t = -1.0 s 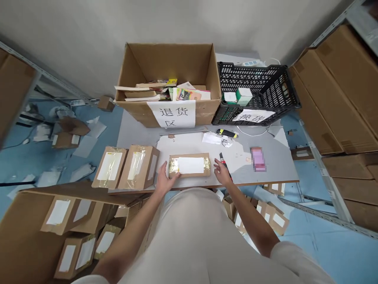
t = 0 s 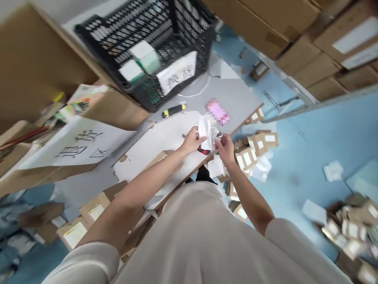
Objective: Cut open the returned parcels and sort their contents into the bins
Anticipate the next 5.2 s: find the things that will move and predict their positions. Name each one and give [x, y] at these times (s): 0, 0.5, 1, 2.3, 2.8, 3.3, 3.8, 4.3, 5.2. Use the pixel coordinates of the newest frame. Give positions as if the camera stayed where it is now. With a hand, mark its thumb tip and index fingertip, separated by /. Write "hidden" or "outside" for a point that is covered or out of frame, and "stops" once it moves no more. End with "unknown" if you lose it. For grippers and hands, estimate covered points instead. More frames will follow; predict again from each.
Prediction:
small taped cardboard parcel: [161, 164] [161, 164] [159, 172] [165, 165] [166, 166] [163, 170] [163, 166] [161, 164] [165, 165]
white paper and crumpled plastic scraps: [209, 133] [243, 184] hidden hidden hidden hidden hidden hidden hidden
left hand: [205, 140]/[203, 133] [240, 182]/[243, 168] [153, 196]/[126, 193] [145, 191]/[144, 184] [159, 194]/[156, 186] [136, 193]/[145, 195] [136, 198]/[141, 190] [149, 196]/[152, 191] [151, 197]/[146, 189]
right hand: [216, 141]/[217, 138] [256, 199]/[268, 194] [188, 171]/[182, 158] [180, 156]/[177, 154] [182, 171]/[175, 159] [168, 161]/[175, 163] unknown

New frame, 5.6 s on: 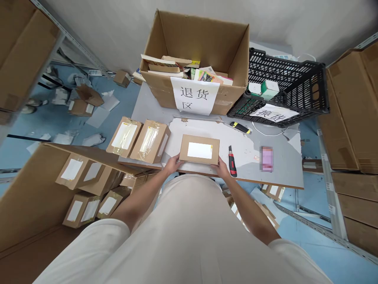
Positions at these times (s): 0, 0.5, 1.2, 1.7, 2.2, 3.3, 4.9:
red and black utility knife: [232, 161] [232, 161] [235, 150] [186, 142] [185, 139] [219, 144] [236, 153]
left hand: [185, 161]/[184, 156] [184, 143]/[181, 150] [192, 162]/[193, 152] [193, 160]/[195, 150] [193, 162]/[195, 150] [189, 156]/[197, 150] [199, 156]/[194, 133]
right hand: [212, 165]/[214, 153] [216, 144]/[215, 151] [233, 158]/[237, 149] [201, 149]/[192, 142] [201, 146]/[190, 141] [230, 150]/[216, 147] [231, 164]/[231, 153]

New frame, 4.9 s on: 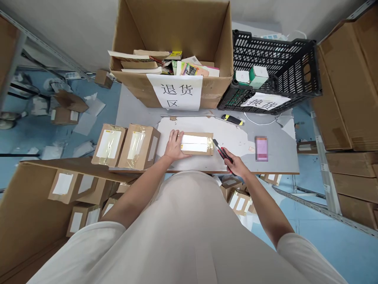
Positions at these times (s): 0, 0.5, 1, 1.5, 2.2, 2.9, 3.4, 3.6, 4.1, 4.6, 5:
red and black utility knife: [224, 154] [223, 166] [214, 151] [208, 143] [217, 149] [221, 153] [222, 151] [221, 152] [222, 162] [231, 156] [222, 152]
left hand: [191, 155]/[184, 132] [192, 155]/[184, 132] [195, 153]/[177, 133] [182, 154]/[178, 144] [175, 135]/[173, 130] [191, 158]/[188, 134] [192, 156]/[187, 133] [192, 156]/[187, 133] [192, 156]/[187, 134] [193, 157]/[187, 134] [184, 160]/[168, 140]
right hand: [225, 160]/[224, 147] [225, 171]/[222, 158] [215, 153]/[213, 148] [207, 145]/[205, 142] [217, 150]/[215, 148] [220, 155]/[222, 144] [222, 157]/[221, 145] [223, 159]/[220, 146] [226, 169]/[221, 156] [230, 166]/[235, 152] [214, 159]/[219, 154]

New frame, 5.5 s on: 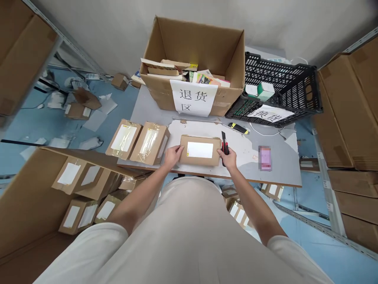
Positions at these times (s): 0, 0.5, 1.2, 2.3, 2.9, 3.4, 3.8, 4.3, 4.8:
small taped cardboard parcel: [200, 151] [201, 150] [201, 151] [202, 148] [203, 148] stops
red and black utility knife: [224, 148] [225, 154] [225, 145] [199, 145] [234, 156] [232, 162] [230, 164] [231, 162] [227, 172]
left hand: [183, 148]/[183, 149] [179, 153]/[180, 148] [184, 146]/[184, 151] [193, 157]/[196, 153] [193, 157]/[197, 154] [201, 161]/[201, 140] [203, 160]/[202, 138] stops
right hand: [218, 151]/[221, 152] [219, 157]/[220, 156] [220, 149]/[222, 149] [207, 150]/[192, 145] [243, 161]/[227, 154] [232, 164]/[233, 155] [231, 166]/[230, 156] [233, 168]/[229, 157] [233, 179]/[228, 167]

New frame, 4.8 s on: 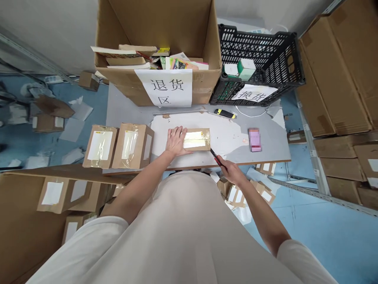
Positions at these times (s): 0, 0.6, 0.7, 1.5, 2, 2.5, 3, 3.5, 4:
small taped cardboard parcel: [193, 140] [193, 140] [194, 140] [190, 129] [190, 141] [190, 141] [189, 141] [193, 141] [193, 142]
red and black utility knife: [219, 161] [218, 150] [218, 148] [221, 150] [196, 143] [204, 161] [211, 130] [217, 143] [215, 145]
left hand: [193, 151]/[187, 129] [193, 152]/[187, 129] [193, 152]/[187, 129] [193, 142]/[177, 125] [181, 152]/[179, 142] [185, 128]/[182, 121] [181, 147]/[170, 136] [192, 152]/[184, 131] [192, 153]/[184, 132]
right hand: [225, 166]/[219, 156] [220, 150]/[219, 140] [220, 150]/[219, 139] [222, 153]/[228, 142] [204, 142]/[203, 137] [207, 157]/[207, 155] [215, 133]/[215, 131] [217, 149]/[216, 137] [222, 155]/[216, 143]

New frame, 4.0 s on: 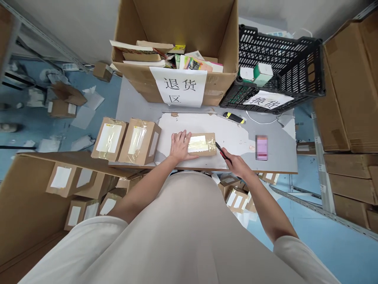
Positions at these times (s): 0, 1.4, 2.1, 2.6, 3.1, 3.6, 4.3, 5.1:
red and black utility knife: [224, 155] [226, 152] [222, 163] stops
left hand: [197, 155]/[191, 133] [189, 156]/[195, 148] [186, 156]/[195, 151] [181, 157]/[181, 129] [176, 153]/[181, 129] [191, 148]/[190, 148] [189, 162]/[177, 134] [191, 159]/[177, 133]
right hand: [227, 161]/[222, 148] [224, 154]/[226, 144] [204, 125]/[207, 126] [207, 149]/[204, 138] [208, 161]/[207, 161] [207, 147]/[206, 147] [216, 152]/[217, 139] [208, 147]/[206, 131]

